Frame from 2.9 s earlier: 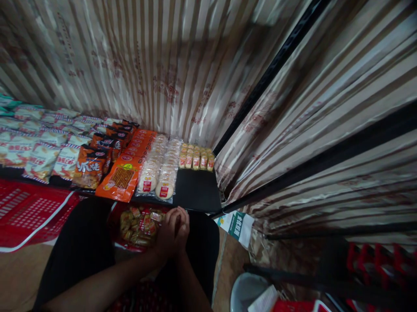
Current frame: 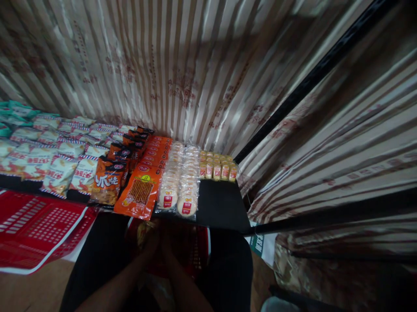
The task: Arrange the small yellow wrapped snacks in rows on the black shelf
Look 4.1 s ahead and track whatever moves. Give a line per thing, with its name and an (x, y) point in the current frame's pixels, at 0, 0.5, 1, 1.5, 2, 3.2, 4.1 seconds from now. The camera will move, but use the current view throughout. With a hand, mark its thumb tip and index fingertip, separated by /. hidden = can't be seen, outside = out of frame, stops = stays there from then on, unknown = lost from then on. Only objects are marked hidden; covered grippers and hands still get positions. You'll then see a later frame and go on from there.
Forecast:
small yellow wrapped snack: hidden hidden (172, 236) (175, 240) (181, 244) (201, 244) (211, 232)

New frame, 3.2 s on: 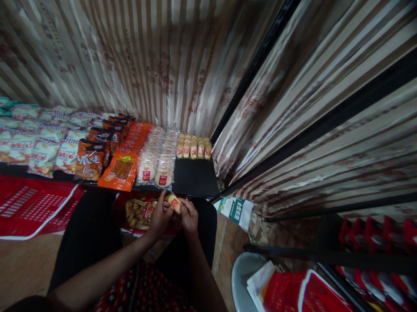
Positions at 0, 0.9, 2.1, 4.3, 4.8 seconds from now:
small yellow wrapped snack: (174, 204) (184, 193) (192, 171) (190, 152) (190, 152)
left hand: (171, 206)/(166, 191) (180, 198)/(177, 194) unknown
right hand: (182, 205)/(177, 200) (189, 189)/(183, 185) (193, 173)/(192, 170) (190, 158)/(191, 153) (190, 159)/(191, 155)

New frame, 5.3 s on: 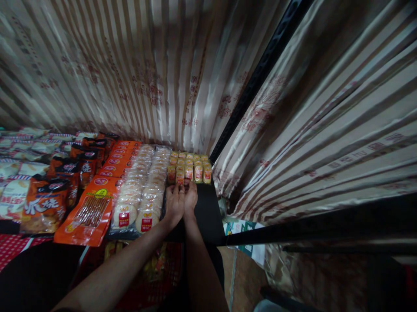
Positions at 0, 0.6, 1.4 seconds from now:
left hand: (181, 189)/(181, 185) (181, 193)/(181, 188) (180, 220)/(186, 214)
right hand: (184, 187)/(184, 182) (184, 189)/(185, 184) (184, 216)/(179, 207)

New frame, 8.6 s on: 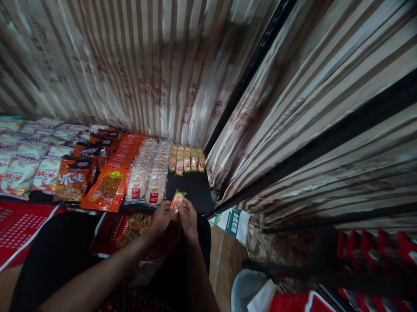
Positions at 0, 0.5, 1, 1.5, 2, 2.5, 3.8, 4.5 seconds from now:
small yellow wrapped snack: (177, 202) (181, 192) (185, 186) (189, 178) (190, 169) stops
right hand: (178, 203)/(180, 198) (182, 195)/(183, 190) (186, 190)/(187, 183) (189, 181)/(190, 177) (191, 172)/(191, 168) stops

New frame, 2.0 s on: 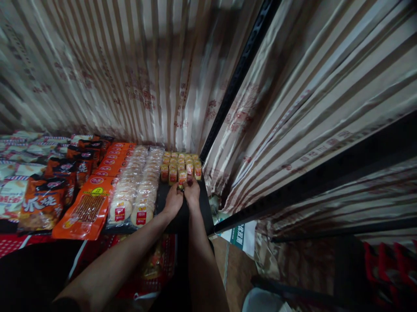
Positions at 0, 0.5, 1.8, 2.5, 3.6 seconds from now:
left hand: (180, 192)/(180, 183) (179, 193)/(182, 182) (177, 194)/(178, 184) (178, 195)/(180, 184) (178, 215)/(184, 206)
right hand: (185, 183)/(185, 178) (185, 181)/(185, 176) (184, 180)/(184, 176) (184, 181)/(185, 178) (187, 199)/(186, 195)

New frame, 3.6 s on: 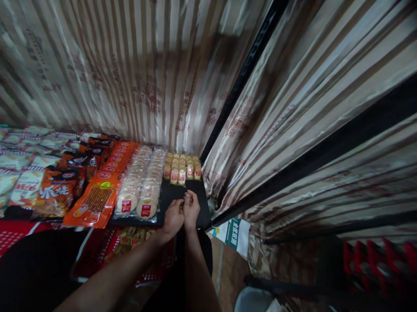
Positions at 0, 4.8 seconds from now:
right hand: (188, 195)/(187, 192) (141, 244)/(136, 240)

